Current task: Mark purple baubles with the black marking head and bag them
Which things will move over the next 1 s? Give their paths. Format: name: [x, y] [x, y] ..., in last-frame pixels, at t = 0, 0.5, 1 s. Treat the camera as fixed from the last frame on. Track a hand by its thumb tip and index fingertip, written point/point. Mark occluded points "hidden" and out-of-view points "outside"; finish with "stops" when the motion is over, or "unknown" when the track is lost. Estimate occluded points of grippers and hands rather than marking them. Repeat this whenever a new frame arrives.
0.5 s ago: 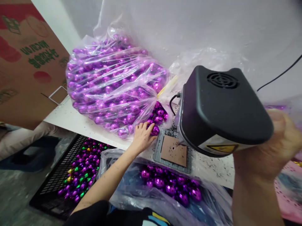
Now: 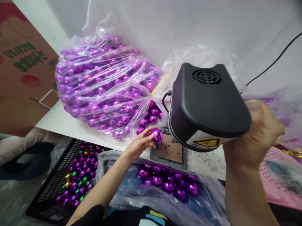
shiny purple bauble: [158, 136] [167, 141] [171, 146]
left hand: [154, 134]/[157, 128] [169, 145]/[167, 135] [177, 149]/[173, 140]

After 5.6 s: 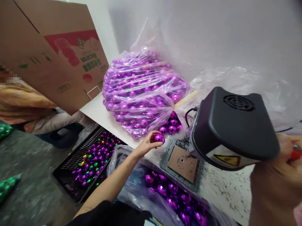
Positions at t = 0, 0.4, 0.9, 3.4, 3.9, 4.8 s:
shiny purple bauble: [159, 139] [173, 153] [186, 160] hidden hidden hidden
red-handled machine lever: hidden [295, 152] [295, 152] outside outside [298, 153]
left hand: [163, 143]/[161, 133] [177, 154]/[175, 146] [189, 165]/[188, 152] [159, 178]/[163, 174] [173, 195]/[179, 187] [172, 130]/[175, 131]

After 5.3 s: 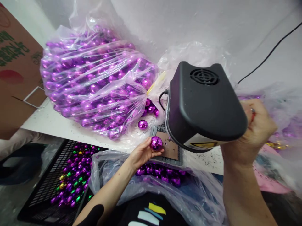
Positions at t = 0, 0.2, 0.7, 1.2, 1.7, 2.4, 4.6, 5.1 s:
shiny purple bauble: [156, 144] [155, 143] [144, 145] hidden hidden hidden hidden hidden
shiny purple bauble: [143, 125] [143, 125] [143, 125] [143, 125] [147, 128] [160, 138] [167, 144] [168, 144]
red-handled machine lever: [252, 115] [253, 116] [252, 116] [252, 116] [251, 115] [253, 115] [211, 168] [249, 144]
left hand: [152, 139]/[157, 138] [151, 138]/[158, 138] [138, 140]/[145, 140] [106, 137]/[106, 134] [150, 130]/[149, 124] [165, 143]/[162, 133] [173, 147]/[171, 140] [172, 151]/[168, 138]
right hand: [238, 102]/[225, 112] [238, 102]/[227, 112] [241, 102]/[226, 111] [236, 104]/[226, 110] [237, 102]/[226, 111] [240, 101]/[226, 109] [200, 160]/[200, 157] [239, 138]/[230, 133]

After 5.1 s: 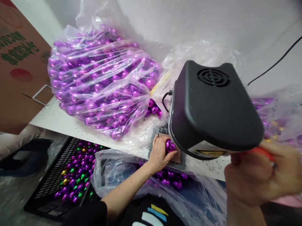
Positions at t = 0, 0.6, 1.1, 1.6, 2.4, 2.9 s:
large clear bag of purple baubles with yellow tape: [103, 80] [103, 80] [104, 85] [104, 88] [102, 86] [101, 87]
red-handled machine lever: [262, 154] [274, 139] [267, 125] [265, 124] [263, 122] [264, 120]
left hand: [174, 153]/[170, 141] [154, 185]/[154, 170] [123, 94]/[124, 87] [119, 66]/[119, 71] [127, 121]/[133, 113] [138, 122]/[142, 112]
right hand: [250, 146]/[239, 139] [251, 124]/[236, 129] [245, 111]/[235, 121] unknown

